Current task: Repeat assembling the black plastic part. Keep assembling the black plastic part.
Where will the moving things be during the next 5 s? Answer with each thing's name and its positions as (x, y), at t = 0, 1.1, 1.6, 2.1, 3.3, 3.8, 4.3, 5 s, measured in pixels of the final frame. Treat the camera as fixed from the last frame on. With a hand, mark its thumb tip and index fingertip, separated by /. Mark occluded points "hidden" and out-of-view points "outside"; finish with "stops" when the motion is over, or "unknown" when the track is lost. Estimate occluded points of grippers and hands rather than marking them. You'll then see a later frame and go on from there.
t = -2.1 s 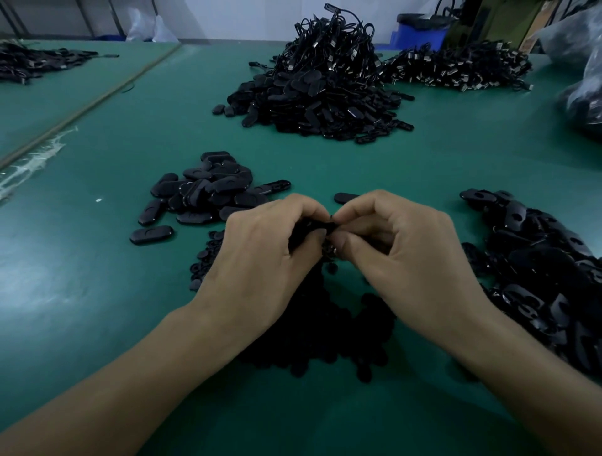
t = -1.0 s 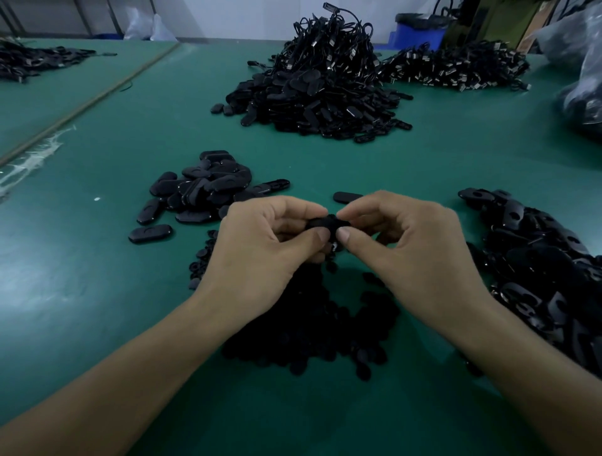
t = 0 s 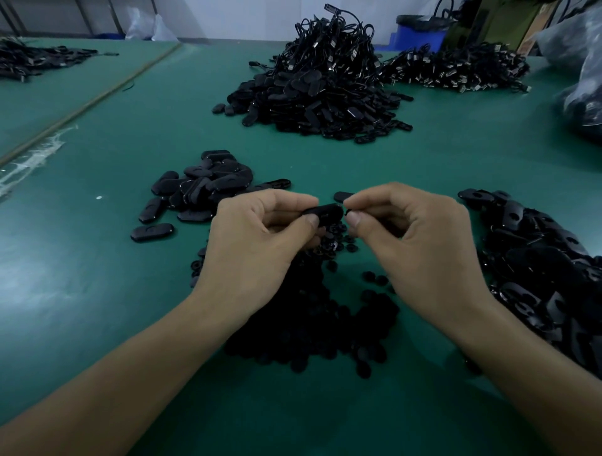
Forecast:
black oval plastic shell: (324, 214) (330, 222) (314, 220) (323, 222) (257, 184) (207, 194) hidden hidden
pile of black plastic shells with holes: (541, 273) (541, 273) (541, 273) (541, 273) (541, 273) (533, 275) (501, 264) (448, 241)
left hand: (313, 219)/(320, 206) (332, 235)/(345, 211) (318, 224)/(326, 208) (332, 233)/(322, 195) (257, 186)/(257, 168) (211, 191)/(210, 181) (234, 201)/(210, 170) (269, 202)/(269, 194)
right hand: (350, 211)/(342, 205) (335, 228)/(357, 230) (335, 237)/(325, 233) (336, 228)/(327, 218) (358, 235)/(364, 184) (460, 228)/(509, 213) (425, 219)/(470, 197) (377, 209)/(387, 179)

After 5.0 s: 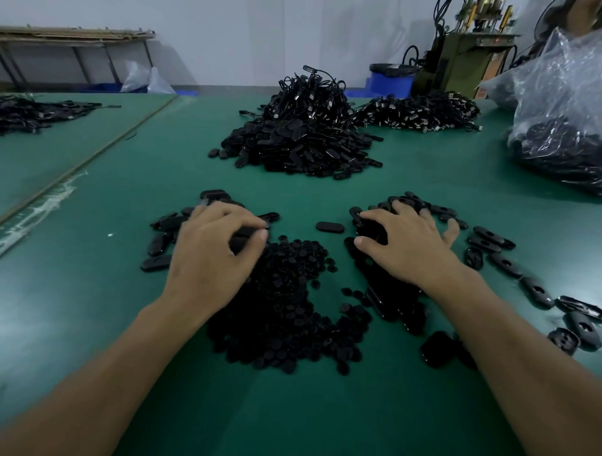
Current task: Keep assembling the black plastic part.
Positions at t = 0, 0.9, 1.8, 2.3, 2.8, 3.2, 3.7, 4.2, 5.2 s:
black oval plastic shell: hidden hidden (346, 237) (294, 235) (289, 236) (289, 237) (301, 243) stops
pile of black plastic shells with holes: (414, 259) (401, 239) stops
left hand: (260, 232)/(261, 225) (289, 252)/(293, 245) (299, 248)/(298, 239) (283, 237)/(288, 231) (282, 240)/(287, 222) (281, 242)/(287, 226) (291, 249)/(300, 230) (294, 245)/(303, 228) (299, 245)/(309, 227)
right hand: (353, 234)/(360, 208) (325, 246)/(330, 251) (345, 231)/(350, 224) (317, 261)/(318, 258) (311, 276)/(310, 281) (311, 253)/(311, 255) (314, 243)/(315, 232) (316, 239)/(312, 236) (309, 242)/(304, 242)

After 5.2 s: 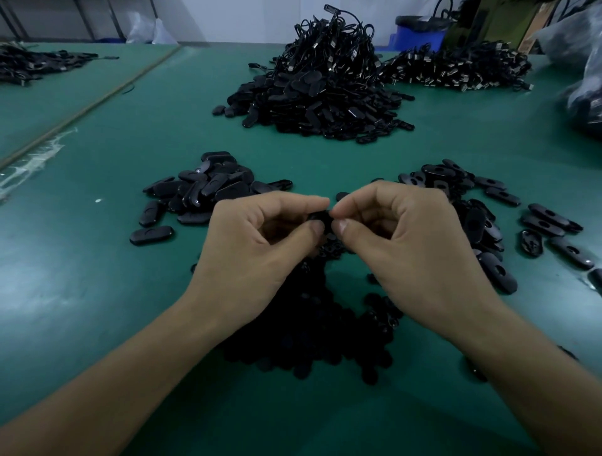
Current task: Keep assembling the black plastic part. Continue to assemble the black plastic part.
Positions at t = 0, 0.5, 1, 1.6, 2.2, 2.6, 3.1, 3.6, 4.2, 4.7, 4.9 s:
black oval plastic shell: (320, 220) (312, 223) (315, 220) (318, 223) (317, 225) (306, 222) (193, 196) (187, 191) hidden hidden hidden
black oval plastic shell: hidden hidden hidden hidden hidden hidden hidden (397, 200) (333, 221) (300, 211) (307, 213)
left hand: (321, 223)/(335, 200) (320, 227)/(332, 210) (319, 230)/(322, 204) (322, 234)/(322, 215) (322, 233)/(322, 215) (304, 221)/(307, 208) (218, 187)/(219, 180) (205, 187)/(206, 169) (315, 223)/(318, 210) (288, 205)/(300, 196) (294, 208)/(304, 196)
right hand: (332, 219)/(328, 220) (323, 229)/(336, 233) (331, 227)/(322, 213) (329, 235)/(326, 224) (329, 230)/(327, 224) (336, 231)/(314, 210) (408, 222)/(397, 198) (388, 200)/(375, 175) (351, 218)/(344, 206) (344, 244)/(345, 240) (346, 240)/(349, 247)

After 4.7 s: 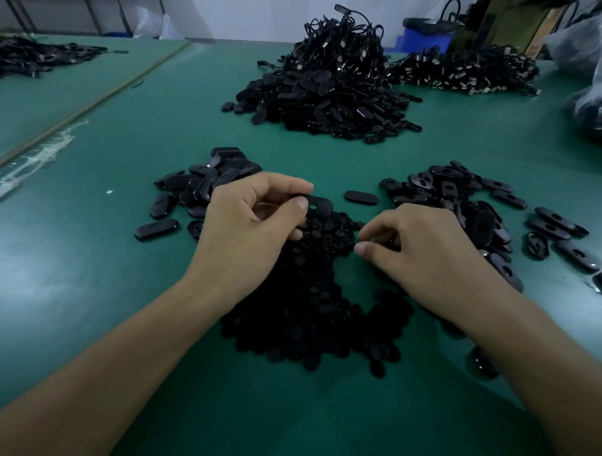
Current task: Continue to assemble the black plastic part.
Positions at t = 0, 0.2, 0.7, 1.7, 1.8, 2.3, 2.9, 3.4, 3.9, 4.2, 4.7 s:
black oval plastic shell: (313, 206) (320, 208) (321, 213) (334, 216) (336, 217) (332, 223) (321, 229) (327, 218) (330, 205) (332, 207) (339, 216)
left hand: (301, 200)/(314, 191) (307, 203)/(318, 191) (311, 213)/(316, 198) (329, 221)/(334, 201) (332, 223)/(339, 201) (330, 230)/(347, 208) (325, 232)/(346, 210) (328, 218)/(340, 199) (321, 213)/(329, 195) (326, 216)/(333, 195) (332, 226)/(346, 203)
right hand: (354, 240)/(355, 236) (356, 237)/(358, 244) (360, 217)/(349, 213) (343, 218)/(345, 211) (344, 217)/(357, 212) (343, 223)/(369, 229) (344, 229)/(367, 234) (338, 231)/(348, 230) (339, 217)/(339, 208) (343, 213)/(342, 208) (347, 219)/(367, 205)

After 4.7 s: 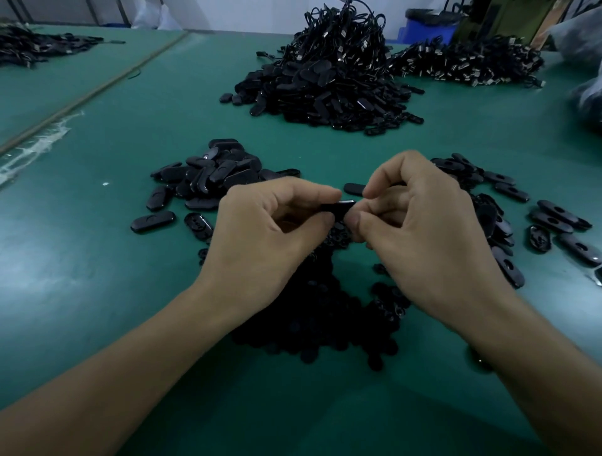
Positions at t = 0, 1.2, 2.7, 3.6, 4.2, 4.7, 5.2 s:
black oval plastic shell: (337, 208) (323, 214) (332, 207) (309, 212) (325, 212) (328, 216) (294, 192)
left hand: (330, 217)/(343, 194) (327, 216)/(348, 198) (329, 214)/(345, 194) (314, 220)/(324, 204) (330, 222)/(327, 200) (333, 228)/(330, 209) (289, 198)/(287, 179)
right hand: (345, 211)/(365, 196) (343, 224)/(344, 226) (340, 210)/(355, 204) (332, 220)/(325, 215) (335, 221)/(336, 211) (340, 223)/(340, 218) (369, 206)/(358, 192)

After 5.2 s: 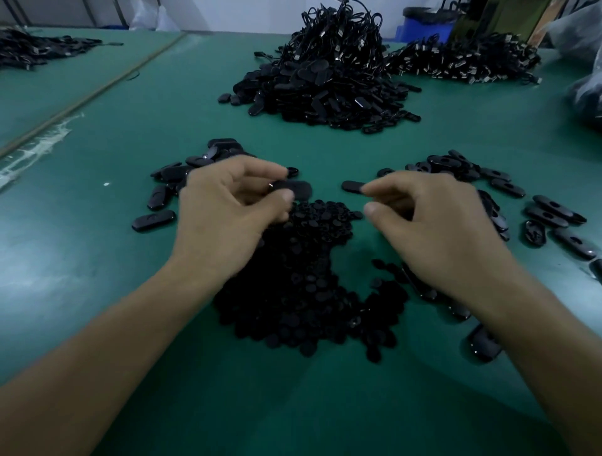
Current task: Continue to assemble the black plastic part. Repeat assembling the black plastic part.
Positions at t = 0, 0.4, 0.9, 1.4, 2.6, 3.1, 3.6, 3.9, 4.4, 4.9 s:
black oval plastic shell: (292, 190) (241, 185) (228, 185) hidden hidden hidden hidden hidden hidden hidden
black oval plastic shell: hidden hidden (419, 208) (349, 202) (311, 178) (313, 193) (314, 202) (317, 209) (317, 203) (318, 201)
left hand: (287, 196)/(285, 177) (248, 182)/(244, 165) (239, 184)/(230, 166) (319, 203)/(322, 196) (305, 191)/(321, 174) (304, 196)/(307, 185) (305, 199)/(309, 183) (308, 205)/(315, 191) stops
right hand: (365, 203)/(354, 189) (425, 211)/(425, 205) (431, 216)/(410, 190) (356, 204)/(357, 189) (349, 221)/(344, 213) (339, 229)/(334, 229) (332, 230)/(340, 233) (336, 223)/(337, 229) (351, 198)/(336, 196) (351, 195)/(342, 196)

